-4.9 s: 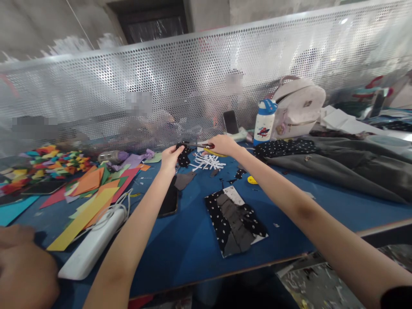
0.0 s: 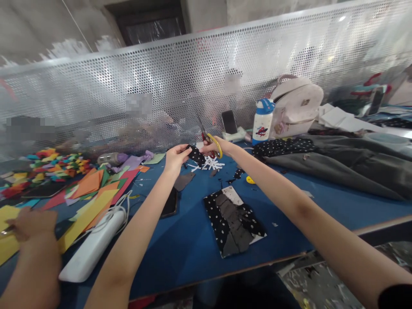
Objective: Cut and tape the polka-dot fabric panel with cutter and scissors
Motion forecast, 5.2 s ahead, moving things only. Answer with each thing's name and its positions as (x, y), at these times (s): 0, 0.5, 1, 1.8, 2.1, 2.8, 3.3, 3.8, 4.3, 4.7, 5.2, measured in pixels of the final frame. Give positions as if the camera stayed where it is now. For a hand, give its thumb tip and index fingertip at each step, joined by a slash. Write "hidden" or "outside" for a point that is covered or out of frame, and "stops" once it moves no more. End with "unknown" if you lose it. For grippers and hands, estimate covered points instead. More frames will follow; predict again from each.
red and yellow handled scissors: (208, 137) (205, 138) (202, 138) (208, 152) stops
small polka-dot fabric piece: (196, 155) (197, 154) (200, 156) (172, 144) (175, 144) (180, 146) stops
left hand: (188, 144)/(188, 144) (189, 148)/(190, 149) (193, 152)/(194, 153) (168, 140)/(170, 139) (170, 140)/(172, 139) unknown

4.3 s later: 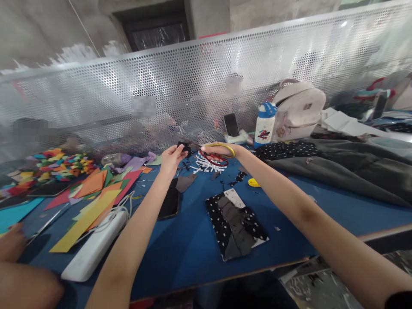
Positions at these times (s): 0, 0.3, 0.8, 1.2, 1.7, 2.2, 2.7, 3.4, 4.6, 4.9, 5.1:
red and yellow handled scissors: (209, 152) (209, 152) (210, 152) (208, 153) (206, 154) (205, 156) (205, 149) (239, 162) stops
small polka-dot fabric piece: (184, 148) (184, 147) (184, 148) (184, 148) (184, 148) (187, 149) (190, 151) (205, 165) (222, 184) (223, 182) (224, 186)
right hand: (200, 148)/(211, 159) (200, 149)/(212, 158) (203, 145)/(214, 158) (202, 147)/(212, 161) (200, 151)/(211, 161) (198, 147)/(208, 162) (198, 146)/(210, 158) (232, 164)/(232, 161) (226, 182)/(227, 184) stops

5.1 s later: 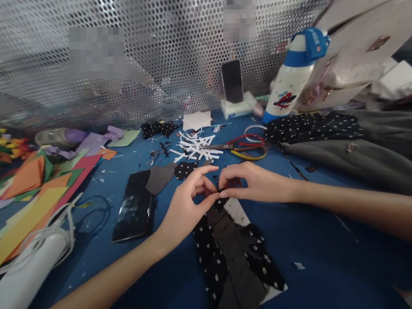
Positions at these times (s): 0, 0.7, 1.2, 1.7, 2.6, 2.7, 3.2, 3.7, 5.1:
small polka-dot fabric piece: (219, 197) (223, 203) (223, 201) (223, 201) (229, 194) (228, 193) (227, 192) (227, 196) (223, 194)
yellow utility cutter: (272, 200) (272, 200) (272, 200) (272, 200) (272, 200) (291, 188) (282, 168) (272, 154) (253, 141)
polka-dot and gray fabric panel: (234, 256) (234, 256) (234, 256) (234, 256) (234, 256) (234, 256) (235, 248) (236, 250) (229, 237)
left hand: (218, 192)/(218, 170) (220, 198)/(223, 175) (220, 199)/(224, 175) (219, 199)/(225, 177) (234, 235)/(234, 202) (233, 234)/(233, 202) (227, 227)/(231, 203) (226, 229)/(229, 208) (220, 217)/(226, 212)
right hand: (222, 197)/(223, 194) (229, 197)/(235, 197) (229, 193)/(236, 192) (230, 191)/(235, 190) (247, 181)/(255, 175) (256, 188)/(261, 176) (261, 164)/(265, 164) (249, 180)/(255, 167) (229, 179)/(234, 176)

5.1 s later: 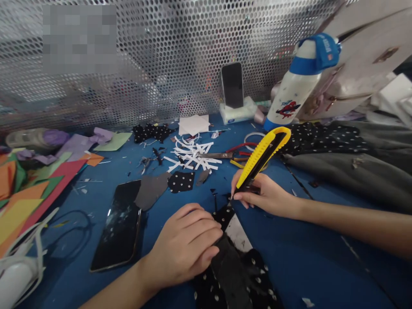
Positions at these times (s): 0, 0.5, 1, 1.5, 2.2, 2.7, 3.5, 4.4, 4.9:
yellow utility cutter: (261, 160) (262, 161) (262, 158) (267, 164) (263, 163) (266, 169) (273, 179) (253, 168) (262, 174)
left hand: (221, 251)/(227, 237) (220, 248)/(227, 235) (222, 243)/(227, 229) (219, 239)/(227, 228) (224, 248)/(229, 227) (213, 233)/(220, 223) (216, 238)/(225, 224) (226, 254)/(228, 227) (220, 244)/(226, 224)
right hand: (231, 199)/(236, 193) (233, 199)/(238, 199) (235, 193)/(238, 193) (234, 202)/(234, 200) (232, 199)/(233, 198) (235, 210)/(233, 206) (237, 212)/(229, 210) (224, 201)/(224, 201) (225, 205)/(224, 202)

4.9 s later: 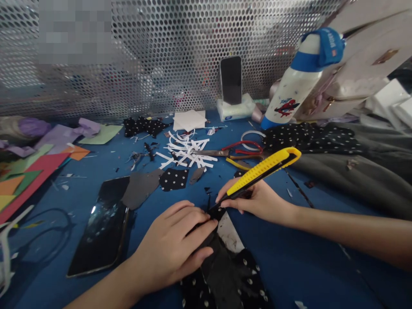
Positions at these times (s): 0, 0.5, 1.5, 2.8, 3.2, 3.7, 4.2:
yellow utility cutter: (259, 174) (268, 178) (269, 184) (266, 174) (265, 173) (255, 171) (256, 172)
left hand: (211, 248)/(219, 226) (205, 240)/(214, 230) (209, 245)/(220, 226) (203, 240)/(215, 224) (213, 265)/(223, 242) (212, 276)/(223, 245) (212, 262)/(222, 236)
right hand: (219, 206)/(218, 202) (237, 220)/(229, 214) (229, 216)/(221, 214) (228, 204)/(223, 201) (228, 206)/(224, 202) (228, 215)/(228, 207) (229, 217)/(228, 210)

